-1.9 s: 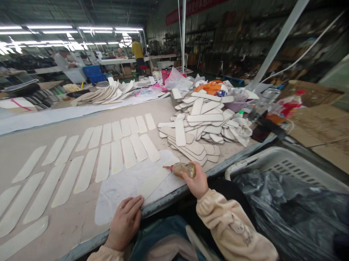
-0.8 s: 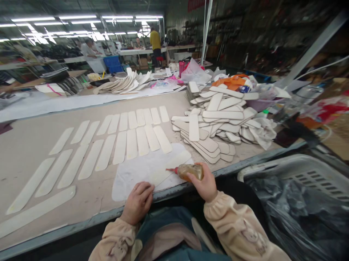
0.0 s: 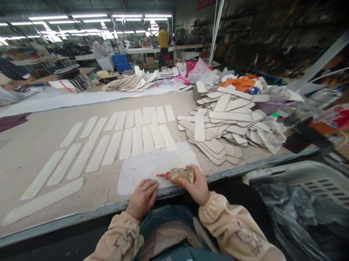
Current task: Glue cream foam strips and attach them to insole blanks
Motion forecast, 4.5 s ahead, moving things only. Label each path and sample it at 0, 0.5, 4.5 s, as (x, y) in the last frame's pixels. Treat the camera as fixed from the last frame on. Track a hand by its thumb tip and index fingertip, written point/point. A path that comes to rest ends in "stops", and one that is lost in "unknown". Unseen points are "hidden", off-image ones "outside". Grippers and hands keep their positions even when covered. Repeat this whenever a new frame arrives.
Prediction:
glue bottle with red nozzle: (180, 175) (194, 174) (226, 162)
left hand: (155, 190)/(161, 184) (156, 190)/(161, 185) (139, 162)/(139, 162)
right hand: (182, 178)/(188, 168) (196, 176)/(201, 167) (231, 161)/(234, 160)

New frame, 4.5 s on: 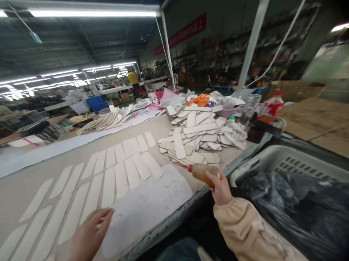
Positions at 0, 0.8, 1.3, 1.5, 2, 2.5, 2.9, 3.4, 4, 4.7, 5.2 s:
glue bottle with red nozzle: (204, 173) (220, 164) (218, 167) (206, 173) (174, 201) (172, 202) (193, 181) (181, 194) (195, 182) (173, 209) (198, 183)
cream foam strip: hidden (190, 164) (171, 167) (168, 192) (167, 193) (168, 192) (164, 197) stops
left hand: (122, 205)/(123, 204) (182, 154)/(180, 156) (164, 183)/(163, 180) (148, 215)/(152, 207) (150, 228)/(154, 220) (150, 227)/(153, 221) (151, 227)/(153, 222) stops
right hand: (207, 171)/(210, 169) (226, 164)/(226, 165) (223, 166)/(223, 166) (209, 173)/(211, 170) (177, 204)/(181, 190) (174, 204)/(178, 191) (194, 182)/(199, 173) (184, 195)/(188, 183) (194, 184)/(200, 175) (175, 211)/(177, 196) (199, 183)/(203, 174)

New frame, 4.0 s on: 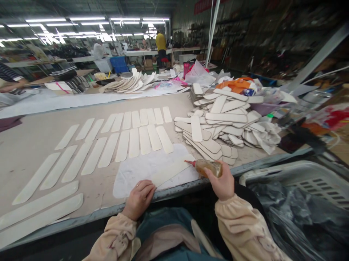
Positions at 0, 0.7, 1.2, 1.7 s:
glue bottle with red nozzle: (207, 168) (180, 183) (211, 170) (213, 161)
right hand: (206, 169)/(214, 163) (181, 185)/(186, 174) (212, 170)/(218, 164) (213, 161)/(221, 157)

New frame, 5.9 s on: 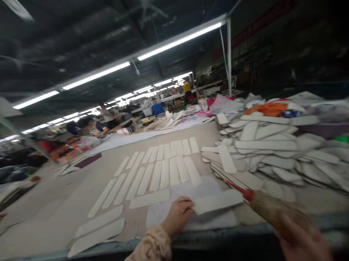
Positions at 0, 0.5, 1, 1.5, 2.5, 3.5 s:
glue bottle with red nozzle: (275, 212) (217, 216) (221, 211) (252, 203) (236, 212) (249, 213)
cream foam strip: (217, 201) (208, 202) (206, 203) stops
left hand: (193, 208)/(197, 205) (185, 225)/(190, 220) (186, 224)/(190, 222) (188, 224)/(190, 220) stops
right hand: (274, 211)/(279, 203) (220, 221)/(227, 208) (223, 215)/(230, 205) (251, 206)/(264, 199) (237, 214)/(247, 205) (250, 214)/(260, 206)

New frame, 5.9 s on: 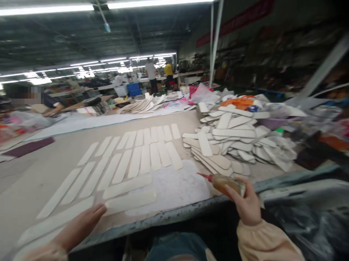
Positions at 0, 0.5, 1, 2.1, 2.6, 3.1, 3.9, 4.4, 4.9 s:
glue bottle with red nozzle: (227, 186) (245, 180) (261, 182) (230, 185) (193, 198) (210, 187) (202, 197) (217, 188) (195, 198)
cream foam strip: hidden hidden (217, 161) (189, 187) (190, 183) (189, 187) (190, 186) (188, 186) (190, 183)
right hand: (228, 186)/(236, 179) (250, 181)/(254, 178) (270, 183)/(272, 181) (233, 186)/(238, 181) (195, 201)/(200, 188) (211, 189)/(217, 181) (204, 198)/(209, 187) (218, 189)/(225, 181) (197, 201)/(201, 189)

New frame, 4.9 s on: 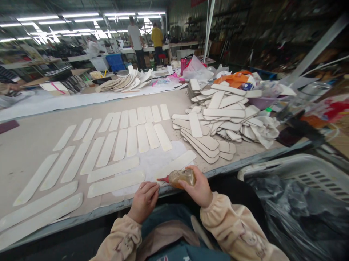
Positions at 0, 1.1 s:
glue bottle with red nozzle: (181, 178) (213, 156)
right hand: (182, 180)/(187, 169) (213, 158)/(222, 152)

